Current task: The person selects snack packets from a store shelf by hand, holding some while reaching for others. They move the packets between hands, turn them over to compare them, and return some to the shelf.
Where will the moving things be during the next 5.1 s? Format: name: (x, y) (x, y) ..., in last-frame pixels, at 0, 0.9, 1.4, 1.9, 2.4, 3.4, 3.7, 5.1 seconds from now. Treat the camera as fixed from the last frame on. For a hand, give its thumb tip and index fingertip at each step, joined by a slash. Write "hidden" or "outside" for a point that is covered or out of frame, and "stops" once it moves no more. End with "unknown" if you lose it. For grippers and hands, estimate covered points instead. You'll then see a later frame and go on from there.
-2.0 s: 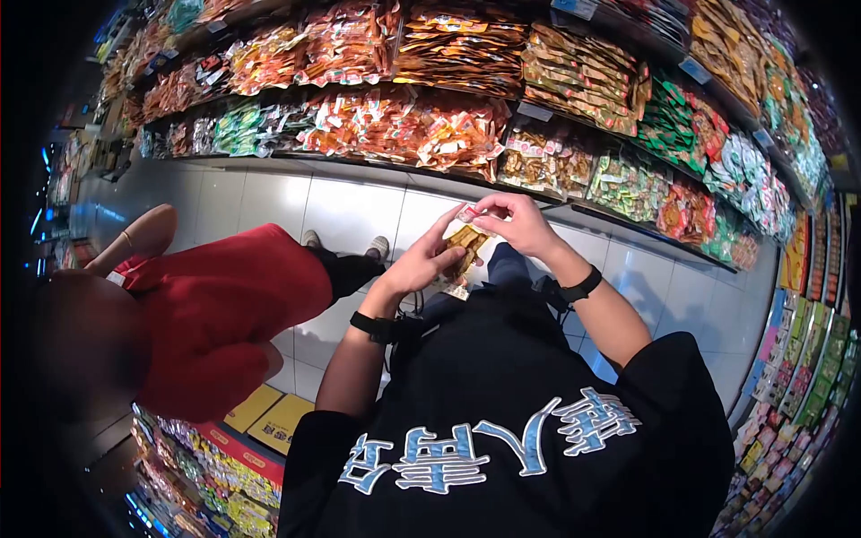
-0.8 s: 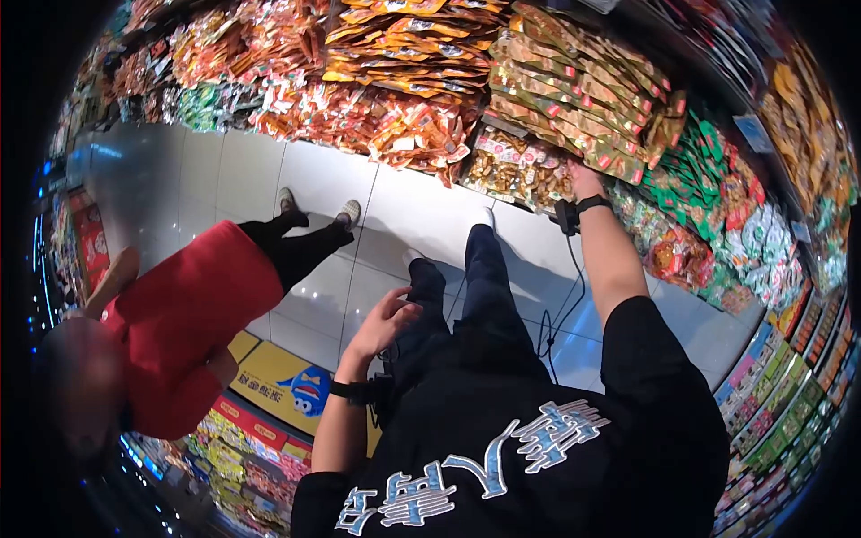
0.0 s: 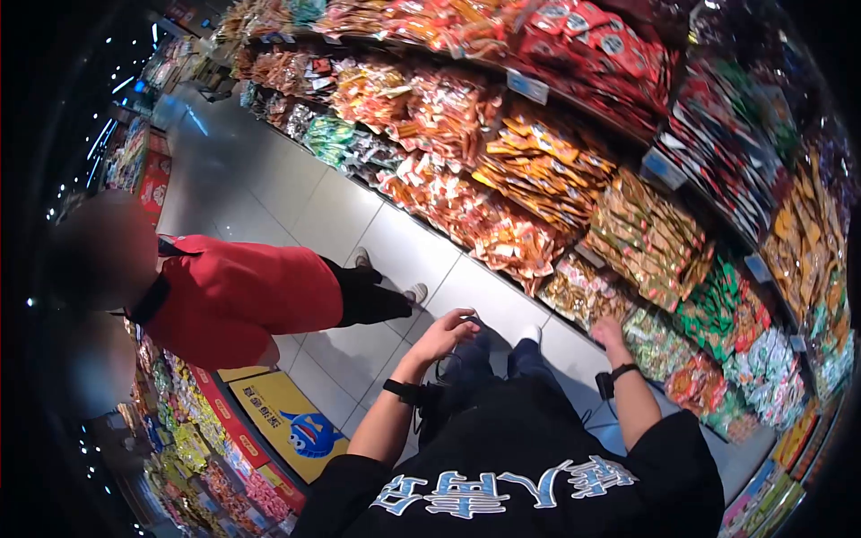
clear packets of golden-brown snacks with red-white labels: hidden (383, 82) (412, 87) (400, 82) (404, 82) (381, 176) (433, 337) (450, 320)
left hand: (469, 323)/(474, 314) (387, 83)/(374, 93) (409, 82)/(395, 95) (395, 79)/(402, 83) (399, 77)/(403, 78) (379, 234)/(386, 224) (431, 375)/(445, 355) (455, 324)/(463, 318)
right hand: (598, 323)/(600, 321) (543, 345)/(539, 348) (524, 349)/(528, 349) (442, 270)/(441, 276) (442, 271)/(439, 271) (381, 237)/(394, 191) (443, 375)/(451, 351) (579, 305)/(576, 306)

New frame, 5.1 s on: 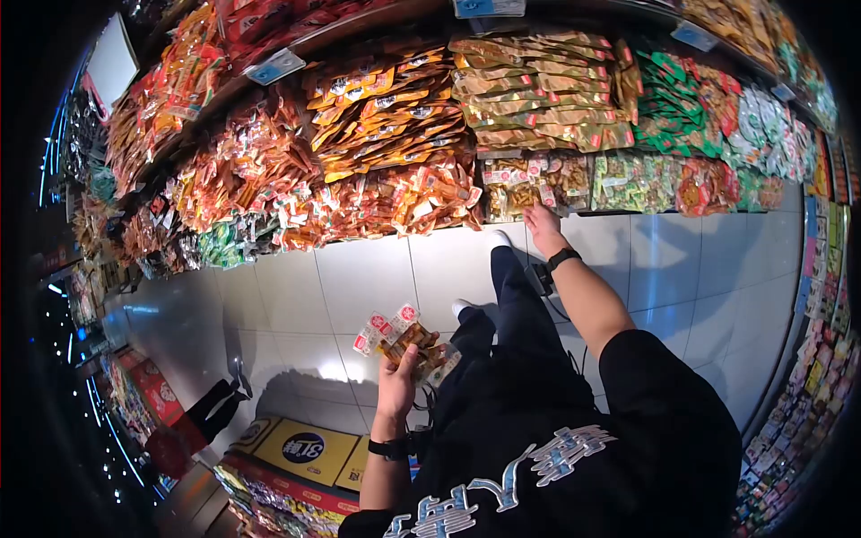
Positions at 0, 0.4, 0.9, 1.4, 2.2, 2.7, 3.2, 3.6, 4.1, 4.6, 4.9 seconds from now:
clear packets of golden-brown snacks with red-white labels: (406, 344) (412, 322) (411, 308) (423, 285) (421, 294) (419, 301) (428, 300) (485, 294) (591, 188) (571, 183) (573, 178)
clear packet of golden-brown snacks with red-white label: hidden hidden hidden (447, 280) (575, 178) (572, 177) (565, 179) hidden hidden hidden hidden
left hand: (413, 346)/(419, 329) (418, 329)/(423, 314) (418, 315)/(427, 301) (438, 292)/(442, 283) (437, 300)/(439, 287) (436, 306)/(438, 293) (443, 310)/(444, 298) (488, 314)/(490, 311) (466, 312)/(463, 301) (459, 327)/(458, 320) (455, 330)/(454, 322)
right hand: (533, 200)/(531, 203) (515, 179)/(509, 186) (513, 191)/(511, 198) (460, 289)/(456, 290) (575, 182)/(573, 185) (574, 178)/(575, 183) (572, 161)/(567, 162) (492, 297)/(479, 286) (579, 194)/(583, 190) (564, 188)/(566, 186) (566, 181)/(567, 182)

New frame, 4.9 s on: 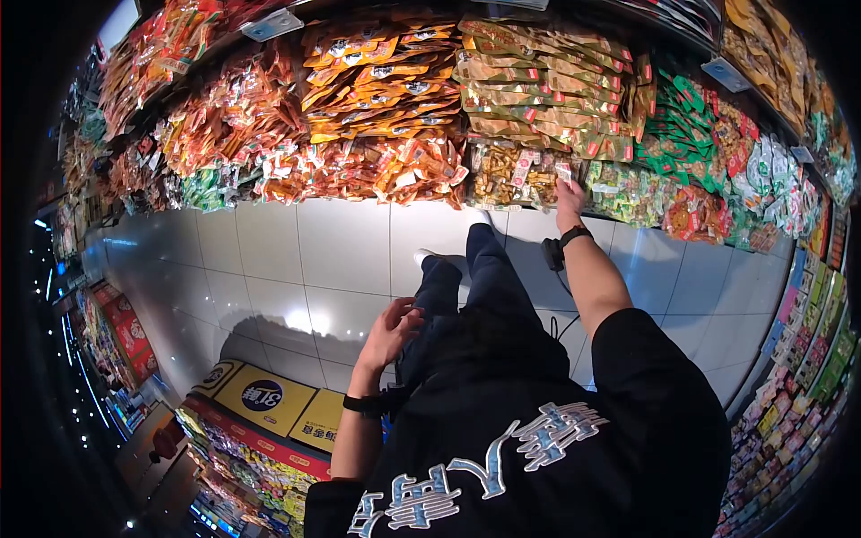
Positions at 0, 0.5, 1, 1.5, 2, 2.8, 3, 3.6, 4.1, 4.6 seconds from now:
left hand: (415, 311)/(416, 301) (416, 308)/(417, 298) (412, 307)/(413, 300) (408, 312)/(409, 304) (411, 309)/(411, 301) (393, 324)/(395, 315) (373, 336)/(376, 326) (351, 356)/(354, 348) (376, 336)/(378, 329) (389, 330)/(390, 325)
right hand: (557, 177)/(558, 179) (556, 181)/(566, 185) (506, 222)/(498, 224) (493, 207)/(489, 201) (542, 214)/(540, 211) (540, 217)/(534, 216) (504, 221)/(498, 220) (486, 200)/(487, 201) (488, 203)/(501, 206) (486, 199)/(502, 201)

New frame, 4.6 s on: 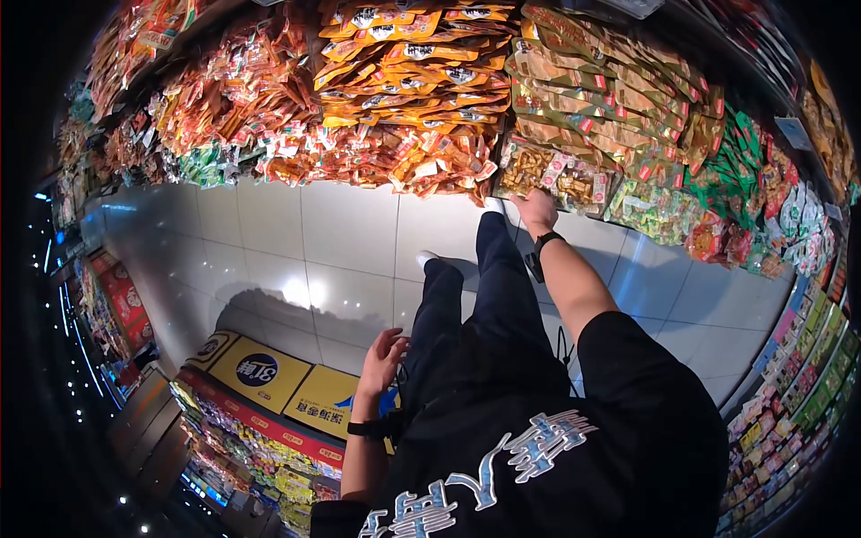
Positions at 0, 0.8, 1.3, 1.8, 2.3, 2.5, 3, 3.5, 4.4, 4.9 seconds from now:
clear packet of golden-brown snacks with pale pink label: hidden hidden hidden hidden hidden hidden hidden hidden (124, 159) (111, 194)
left hand: (403, 339)/(402, 332) (406, 337)/(405, 327) (401, 335)/(400, 326) (362, 335)/(366, 323) (245, 342)/(249, 327) (232, 345)/(235, 332) (192, 301)/(196, 291) (149, 241)/(156, 231) (119, 213)/(126, 195) (105, 201)/(112, 185)
right hand: (512, 198)/(528, 201) (513, 198)/(529, 203) (515, 196)/(512, 201) (516, 196)/(510, 202) (415, 238)/(416, 239) (339, 209)/(342, 210) (151, 132)/(154, 117) (171, 84)/(172, 68) (122, 169)/(129, 160) (113, 194)/(117, 197)

